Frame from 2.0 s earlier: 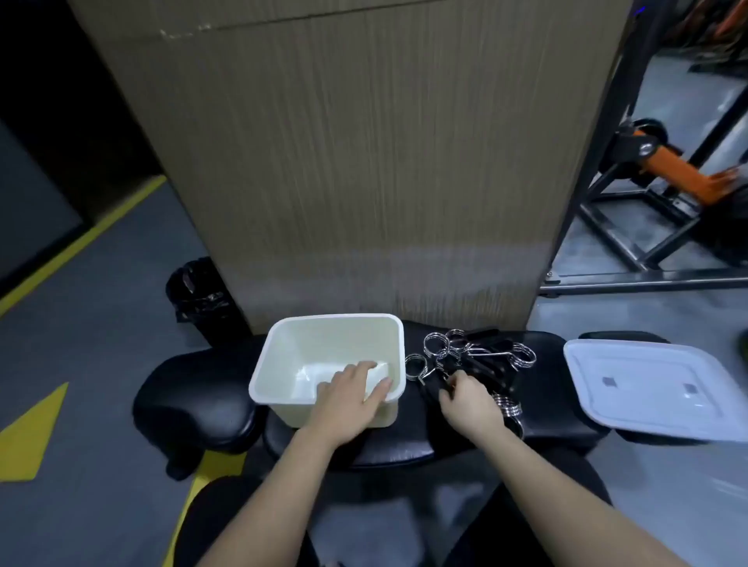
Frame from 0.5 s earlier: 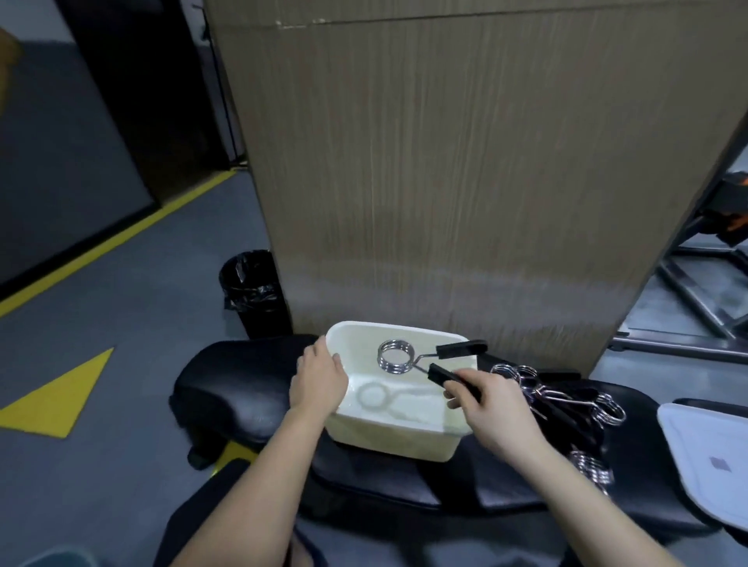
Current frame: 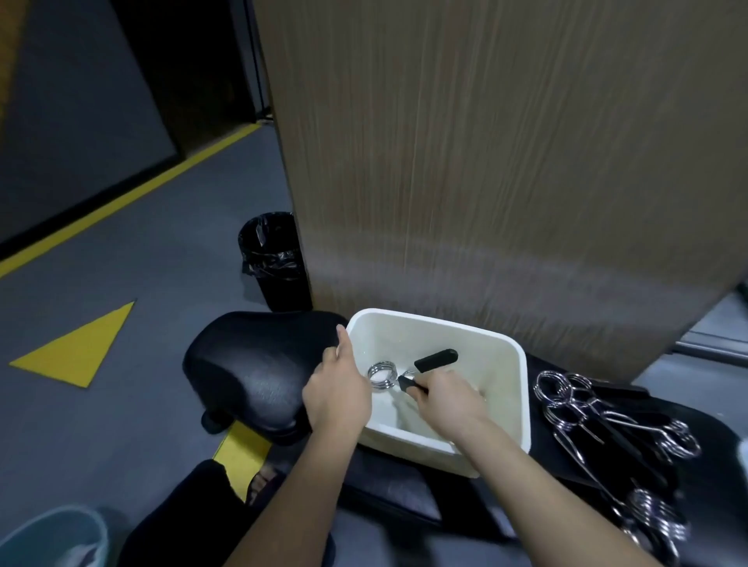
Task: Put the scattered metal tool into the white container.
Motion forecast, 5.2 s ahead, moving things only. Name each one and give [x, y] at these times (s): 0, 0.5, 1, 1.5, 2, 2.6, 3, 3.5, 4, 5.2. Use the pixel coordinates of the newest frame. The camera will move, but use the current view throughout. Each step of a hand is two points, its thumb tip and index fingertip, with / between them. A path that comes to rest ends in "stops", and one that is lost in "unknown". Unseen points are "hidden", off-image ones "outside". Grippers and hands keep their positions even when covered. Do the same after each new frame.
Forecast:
spring collar with black handles: [402, 375] [407, 387] [402, 408] stops
spring collar with black handles: [566, 394] [566, 394] [566, 394] [566, 394] [569, 394] [615, 367] [604, 337] [435, 372] [396, 388] [513, 424]
left hand: [347, 372]/[335, 322] [353, 364]/[337, 322] [520, 399]/[490, 371] [550, 432]/[500, 425] [547, 433]/[498, 437] [547, 430]/[498, 441] [533, 410]/[513, 423] [341, 363]/[340, 344] [337, 373]/[341, 348] [555, 419]/[530, 367]
right hand: [413, 385]/[415, 393] [437, 386]/[437, 398] [649, 465]/[641, 451] [623, 458]/[629, 451] [632, 400]/[625, 370] [662, 377]/[654, 371] [639, 356]/[634, 346] [473, 353]/[468, 349] [418, 395]/[405, 394] [671, 486]/[662, 480]

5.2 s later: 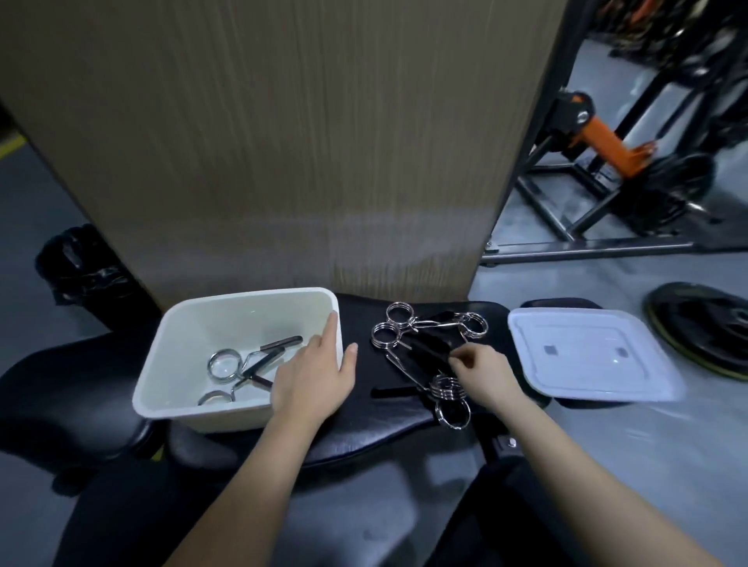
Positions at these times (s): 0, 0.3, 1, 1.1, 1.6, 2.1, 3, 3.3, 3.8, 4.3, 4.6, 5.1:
spring collar with one bare handle: [415, 323] [415, 323] [415, 323] [415, 323] [398, 326] [385, 319] [348, 279] [257, 321] [243, 357] [231, 369] [232, 355] [226, 371]
left hand: [352, 341]/[329, 306] [350, 340]/[329, 303] [350, 342]/[328, 301] [350, 341]/[327, 301] [351, 340]/[327, 300] [351, 341]/[328, 300] [252, 318]/[252, 314] [165, 358]/[149, 341] [160, 351]/[148, 336] stops
right hand: [451, 361]/[449, 359] [431, 362]/[438, 365] [411, 350]/[414, 347] [407, 350]/[410, 348] [421, 366]/[431, 354] [405, 334]/[408, 337] [388, 306]/[384, 304] [305, 333]/[304, 332] [279, 363]/[296, 357] [272, 371]/[289, 364] [265, 367]/[281, 371] [275, 402]/[286, 390]

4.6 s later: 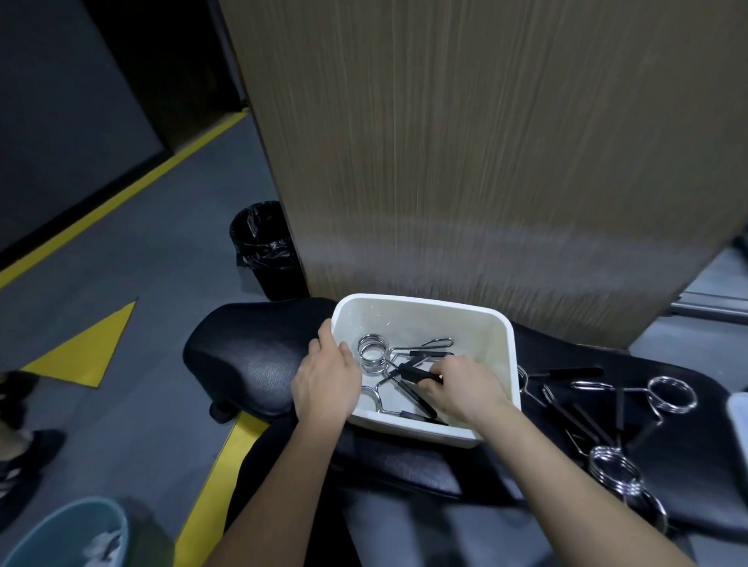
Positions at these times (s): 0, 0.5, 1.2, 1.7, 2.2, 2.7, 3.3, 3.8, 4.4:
spring collar with one bare handle: [395, 358] [388, 373] stops
spring collar with black handles: [532, 382] [532, 382] [532, 382] [528, 379] [542, 323] [535, 365] [418, 315] [449, 354] [446, 370]
left hand: [339, 342]/[327, 320] [341, 339]/[330, 320] [489, 363]/[480, 342] [525, 383]/[489, 399] [520, 378]/[512, 377] [523, 405]/[513, 382] [408, 348]/[383, 348] [439, 368]/[422, 359] [442, 393]/[421, 382]
right hand: [425, 380]/[437, 388] [428, 418]/[438, 408] [602, 401]/[595, 398] [571, 408]/[574, 412] [618, 364]/[606, 358] [585, 348]/[572, 341] [512, 344]/[500, 335] stops

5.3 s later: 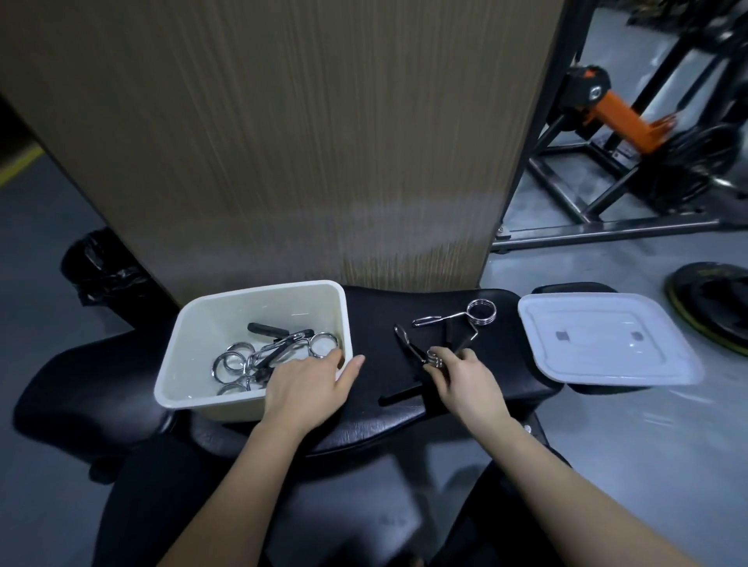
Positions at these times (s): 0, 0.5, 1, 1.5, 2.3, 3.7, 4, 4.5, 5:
spring collar with one bare handle: [430, 354] [390, 318] [276, 324] [293, 350] [295, 358] hidden hidden hidden hidden
spring collar with black handles: [418, 392] [418, 392] [418, 392] [418, 392] [418, 392] [392, 307] [301, 304] [246, 348] [269, 352]
left hand: [361, 360]/[333, 372] [328, 319]/[316, 272] [239, 347]/[237, 350] [270, 357]/[263, 364] [275, 347]/[279, 354] [343, 326]/[341, 319] [260, 329]/[263, 317] [206, 365]/[204, 361] [235, 383]/[224, 375]
right hand: [427, 368]/[433, 351] [401, 331]/[394, 312] [305, 338]/[307, 296] [345, 315]/[347, 303] [345, 313]/[328, 310] [401, 336]/[410, 309] [322, 337]/[331, 294] [320, 323]/[336, 295] [323, 324]/[336, 298]

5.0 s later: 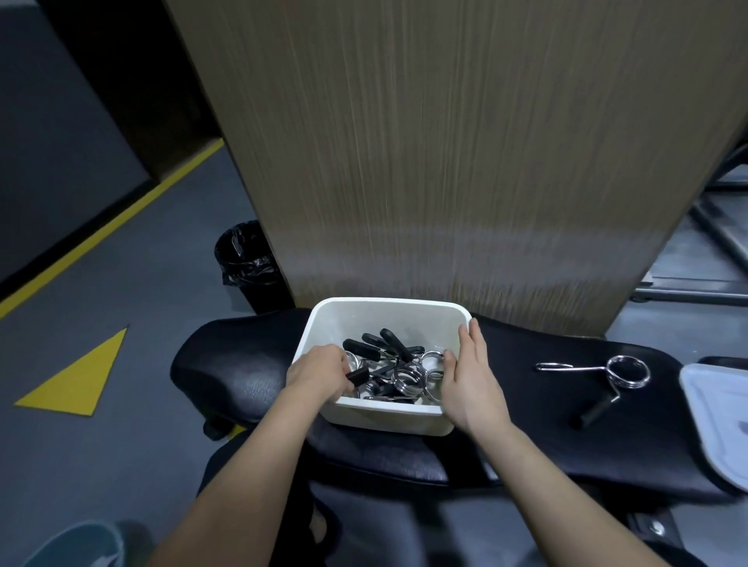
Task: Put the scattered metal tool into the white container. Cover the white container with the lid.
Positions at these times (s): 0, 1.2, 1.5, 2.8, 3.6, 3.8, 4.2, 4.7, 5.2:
white plastic container: [383, 364] [383, 364] [383, 364] [383, 364] [383, 364] [383, 364] [383, 364] [384, 366] [478, 359]
spring collar with one bare handle: [608, 378] [608, 378] [608, 376] [557, 334] [394, 336] [374, 365] [358, 371] [446, 362] [446, 362]
left hand: [352, 387]/[344, 377] [508, 366]/[472, 344] [484, 372]/[464, 327] [483, 360]/[473, 355] [307, 356]/[293, 335] [299, 358]/[300, 361] [302, 357]/[301, 360] [305, 345]/[305, 344] [393, 343]/[392, 338]
right hand: [450, 350]/[464, 324] [576, 398]/[567, 374] [596, 421]/[580, 404] [503, 362]/[492, 348] [419, 355]/[424, 363] [385, 375]/[397, 376] [367, 397]/[361, 395] [459, 351]/[485, 345] [568, 344]/[571, 371]

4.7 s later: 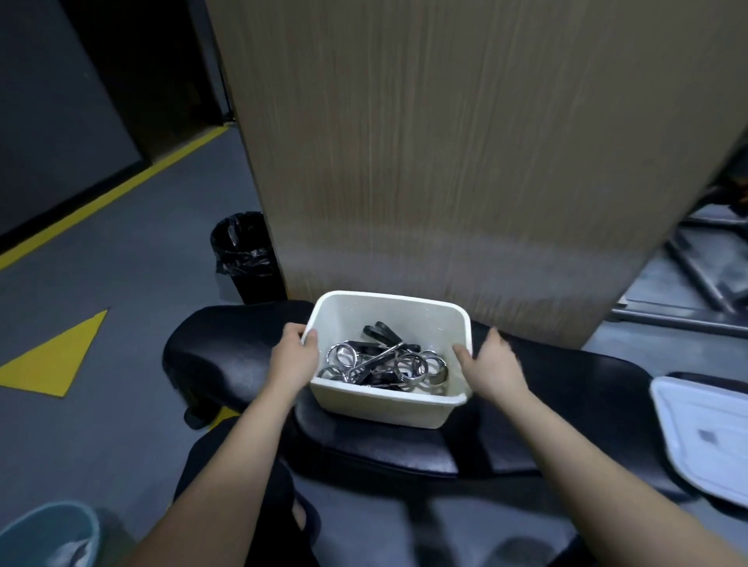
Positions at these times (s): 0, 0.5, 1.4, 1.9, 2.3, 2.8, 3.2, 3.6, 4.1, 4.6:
white plastic container: [387, 358] [474, 357] [466, 405] stops
pale plastic lid: [706, 438] [706, 438] outside outside [629, 271] [534, 366] [517, 337] [521, 336] [528, 351] [541, 368]
left hand: [312, 333]/[311, 333] [396, 337]/[396, 332] [552, 377]/[539, 381] [523, 351]/[520, 338] [411, 297]/[377, 276] [405, 336]/[397, 329] [403, 328]/[396, 335] [406, 330]/[393, 340] [407, 336]/[389, 315] [412, 345]/[412, 324]
right hand: [458, 349]/[481, 345] [557, 348]/[559, 373] [670, 483]/[665, 464] [687, 346]/[684, 325] [593, 292]/[589, 288] [563, 360]/[562, 379] [555, 346]/[558, 365] [557, 343]/[566, 361] [558, 368]/[565, 339] [563, 365]/[554, 351]

